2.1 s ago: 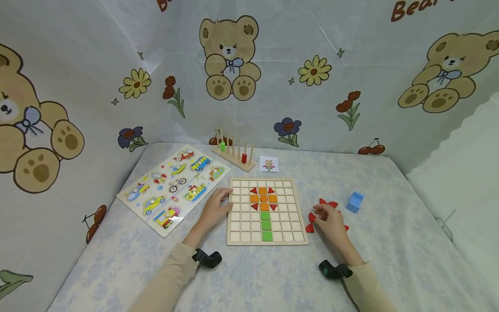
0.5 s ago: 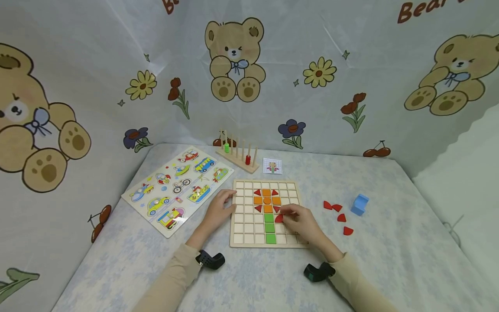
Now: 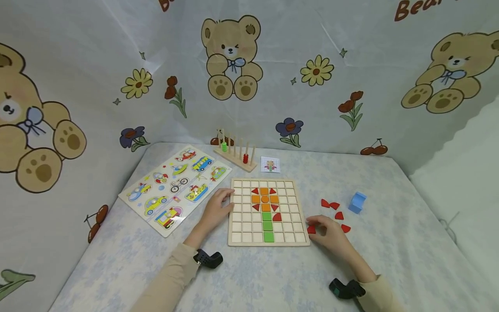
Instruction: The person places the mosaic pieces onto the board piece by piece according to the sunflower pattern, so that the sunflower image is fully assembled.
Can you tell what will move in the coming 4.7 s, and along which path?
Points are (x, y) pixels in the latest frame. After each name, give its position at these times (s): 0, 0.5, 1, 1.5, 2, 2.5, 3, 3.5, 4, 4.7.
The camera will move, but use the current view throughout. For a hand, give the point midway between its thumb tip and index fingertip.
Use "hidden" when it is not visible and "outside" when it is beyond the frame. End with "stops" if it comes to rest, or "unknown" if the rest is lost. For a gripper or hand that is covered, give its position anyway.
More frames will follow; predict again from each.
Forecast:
red quarter-circle mosaic piece: (311, 230) (316, 226) (310, 222) (286, 217) stops
red quarter-circle mosaic piece: (324, 204) (324, 204) (324, 204) (324, 204) (324, 204) (325, 204) (311, 206) (308, 207) (304, 206) (277, 226)
right hand: (311, 228) (317, 226) (310, 221) (286, 216) (292, 210) (324, 202) (315, 202) (311, 205) (303, 205) (278, 225)

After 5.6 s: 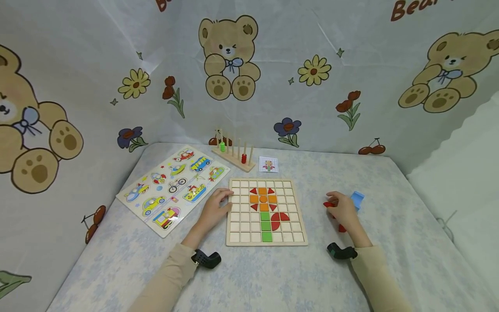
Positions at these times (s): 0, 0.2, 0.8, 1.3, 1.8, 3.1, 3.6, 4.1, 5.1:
red quarter-circle mosaic piece: (328, 205) (317, 202) (256, 214) (245, 217) stops
red quarter-circle mosaic piece: (337, 215) (337, 215) (337, 215) (337, 215) (337, 215) (281, 213) (255, 215) stops
red quarter-circle mosaic piece: (342, 229) (342, 229) (342, 229) (342, 229) (342, 229) (342, 229) (342, 229) (342, 229) (319, 225)
right hand: (330, 202) (318, 200) (255, 213) (245, 215) (270, 206) (282, 213) (254, 216) (287, 217) (320, 221)

